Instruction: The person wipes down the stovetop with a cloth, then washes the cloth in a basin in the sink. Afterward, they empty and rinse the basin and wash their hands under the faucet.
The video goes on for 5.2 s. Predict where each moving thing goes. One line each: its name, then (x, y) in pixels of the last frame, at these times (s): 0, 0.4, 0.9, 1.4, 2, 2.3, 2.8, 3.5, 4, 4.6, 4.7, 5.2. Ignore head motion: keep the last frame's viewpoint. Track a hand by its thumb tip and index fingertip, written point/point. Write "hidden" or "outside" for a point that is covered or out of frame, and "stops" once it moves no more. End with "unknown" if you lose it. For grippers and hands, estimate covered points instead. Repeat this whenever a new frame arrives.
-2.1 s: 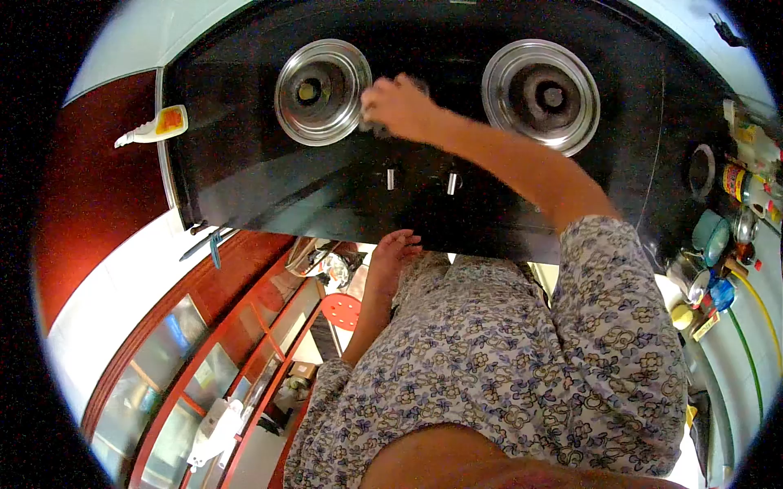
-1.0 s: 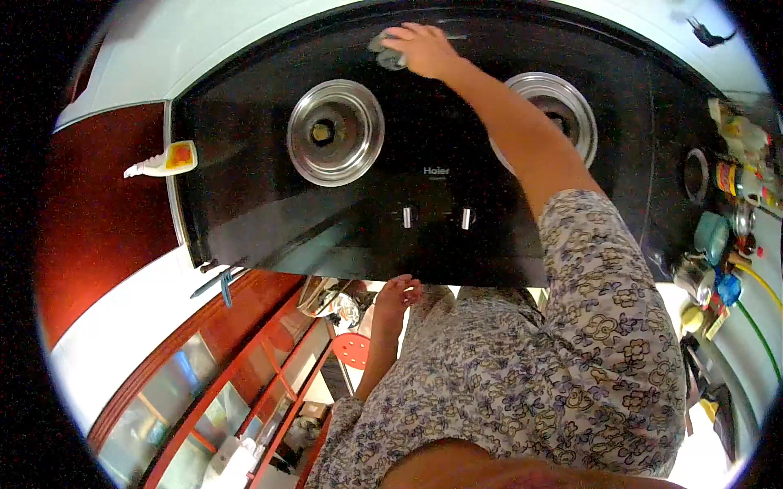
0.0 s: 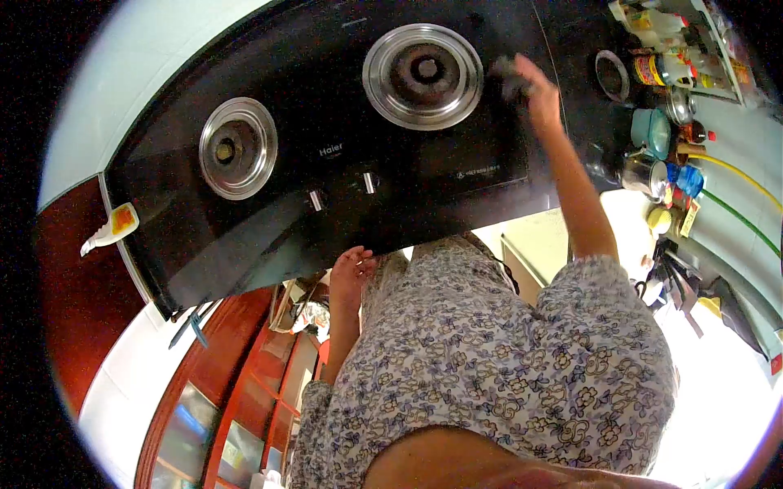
dark gray cleaning cloth: (510, 79) (491, 91) (478, 115) (318, 91) (426, 152) (431, 155) (270, 135) (299, 135) (316, 159) (494, 101) (471, 124) (460, 156)
left hand: (354, 253)/(360, 249) (363, 246)/(371, 242) (369, 249)/(376, 243) (363, 261)/(371, 255) (359, 267)/(366, 260) (359, 264)/(367, 257) (351, 281)/(359, 275) (347, 273)/(356, 266) (346, 275)/(353, 268) (368, 261)/(374, 256) (367, 264)/(373, 260) (368, 275)/(373, 269)
right hand: (529, 77)/(516, 64) (505, 108)/(493, 86) (496, 135)/(478, 117) (332, 86)/(313, 79) (445, 153)/(424, 142) (451, 149)/(427, 142) (291, 136)/(270, 147) (321, 125)/(293, 130) (339, 149)/(323, 161) (510, 117)/(495, 97) (483, 144)/(464, 125) (483, 146)/(465, 135)

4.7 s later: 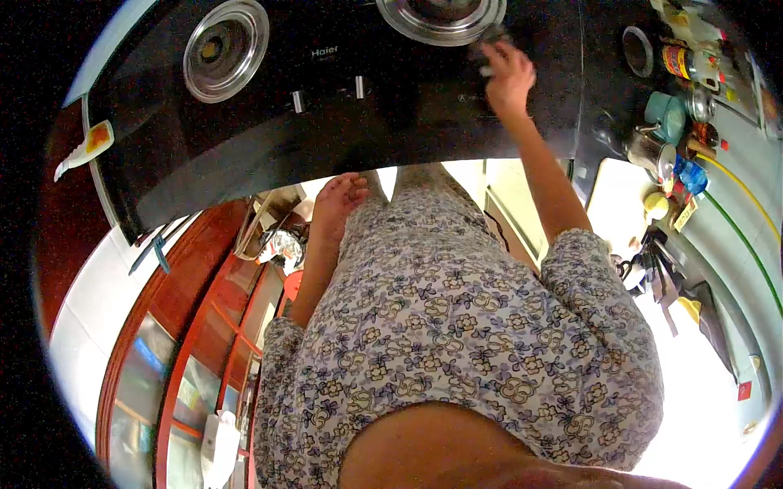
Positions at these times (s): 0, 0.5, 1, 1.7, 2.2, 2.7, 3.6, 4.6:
dark gray cleaning cloth: (489, 50) (472, 78) (434, 51) (501, 57) (448, 63) (229, 212) (332, 107) (452, 102)
left hand: (348, 179)/(355, 176) (346, 192)/(353, 187) (337, 196)/(346, 190) (341, 197)/(350, 193) (335, 216)/(343, 211) (300, 253)/(307, 246) (334, 244)/(341, 237) (307, 253)/(314, 247)
right hand: (498, 73)/(483, 48) (499, 73)/(481, 57) (456, 53)/(432, 40) (492, 73)/(508, 56) (447, 72)/(450, 61) (237, 210)/(236, 207) (344, 118)/(336, 117) (457, 116)/(457, 98)

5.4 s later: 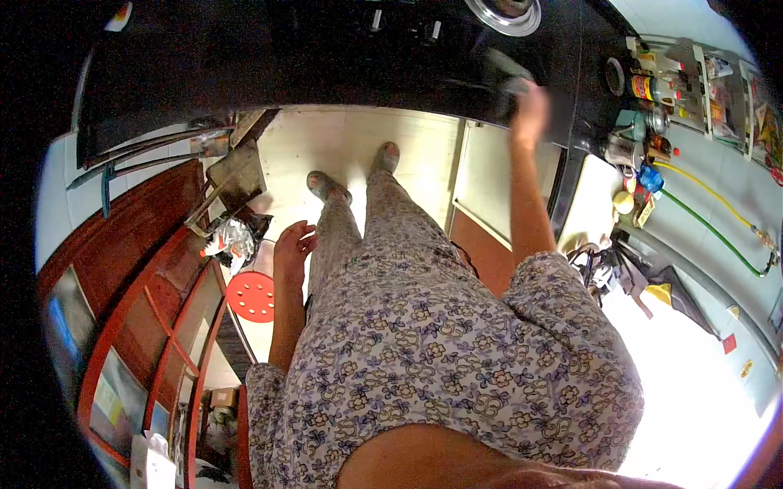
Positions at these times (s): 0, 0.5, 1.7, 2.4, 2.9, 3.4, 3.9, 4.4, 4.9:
dark gray cleaning cloth: (505, 73) (358, 80) (459, 38) (481, 34) (521, 36) (526, 5) outside (440, 17) outside
left hand: (302, 233)/(305, 223) (342, 201)/(347, 198) (366, 180)/(368, 178) (380, 170)/(385, 171) (374, 181)/(377, 180) (371, 196)/(370, 192) (376, 187)/(382, 189) (378, 183)/(379, 181) (390, 172)/(393, 177)
right hand: (517, 92)/(519, 82) (381, 99)/(381, 93) (457, 45)/(466, 24) (484, 30)/(492, 24) (527, 36)/(527, 24) (530, 4)/outside outside (435, 26)/outside outside

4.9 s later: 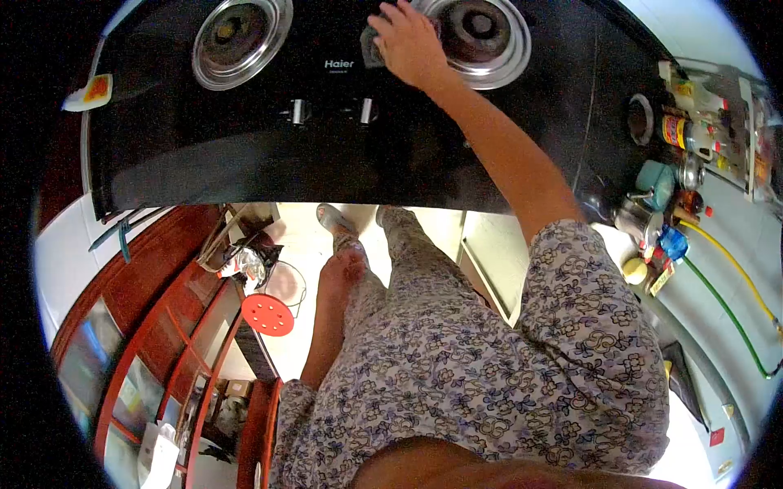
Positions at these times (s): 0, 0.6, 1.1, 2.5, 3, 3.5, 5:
dark gray cleaning cloth: (374, 46) (428, 80) (334, 52) (419, 98) (485, 88) (486, 95) (522, 82)
left hand: (350, 256)/(357, 257) (339, 259)/(345, 256) (332, 266)/(339, 262) (328, 268)/(336, 263) (335, 267)/(340, 259) (341, 275)/(342, 263) (338, 254)/(348, 253)
right hand: (382, 39)/(374, 13) (435, 83)/(437, 59) (338, 43)/(323, 30) (434, 105)/(439, 89) (489, 104)/(491, 91) (494, 108)/(492, 91) (526, 94)/(527, 77)

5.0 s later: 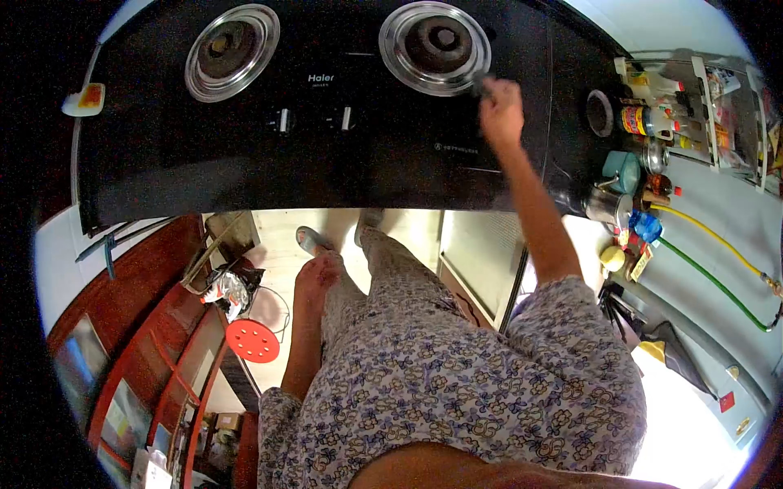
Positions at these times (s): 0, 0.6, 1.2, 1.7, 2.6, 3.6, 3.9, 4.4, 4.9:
dark gray cleaning cloth: (482, 86) (468, 84) (459, 100) (382, 94) (318, 182) hidden hidden (323, 180) (344, 86)
left hand: (321, 259)/(330, 260) (337, 248)/(342, 246) (329, 260)/(335, 257) (316, 272)/(324, 270) (300, 286)/(308, 282) (283, 303)/(288, 295) (282, 307)/(290, 300) (275, 301)/(284, 298) (278, 298)/(287, 295)
right hand: (486, 96)/(486, 80) (483, 97)/(471, 80) (468, 110)/(460, 99) (397, 108)/(383, 89) (335, 194)/(326, 177) (317, 84)/(320, 68) (320, 113)/(312, 99) (342, 173)/(331, 166) (355, 69)/(347, 55)

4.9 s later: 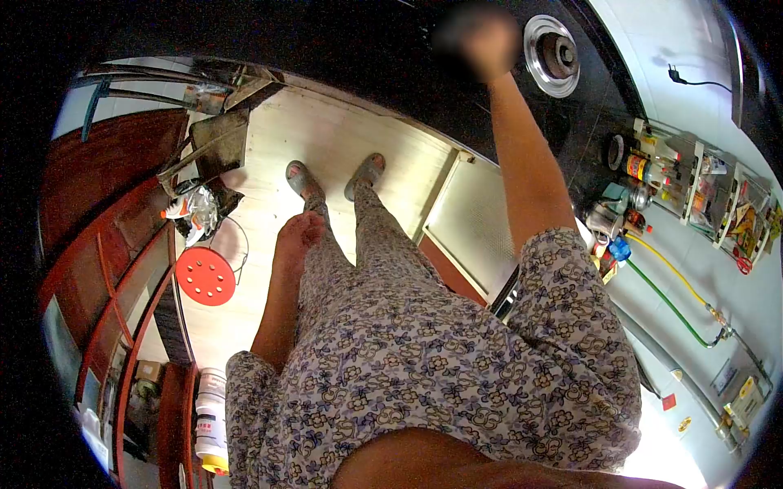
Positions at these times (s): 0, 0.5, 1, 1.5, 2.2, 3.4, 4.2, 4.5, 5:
dark gray cleaning cloth: (453, 39) (452, 48) (428, 109) (426, 84) (513, 110) (498, 129) (279, 121) (482, 157) (392, 155)
left hand: (306, 214)/(315, 215) (309, 214)/(316, 215) (304, 198)/(312, 200) (311, 201)/(319, 201) (311, 203)/(319, 201) (292, 203)/(301, 202) (229, 232)/(239, 225) (258, 206)/(268, 201) (380, 140)/(387, 127)
right hand: (469, 32)/(475, 18) (458, 46)/(466, 22) (457, 114)/(454, 85) (438, 105)/(439, 94) (504, 125)/(514, 111) (467, 112)/(494, 121) (306, 98)/(278, 94) (511, 148)/(476, 138) (439, 136)/(395, 137)

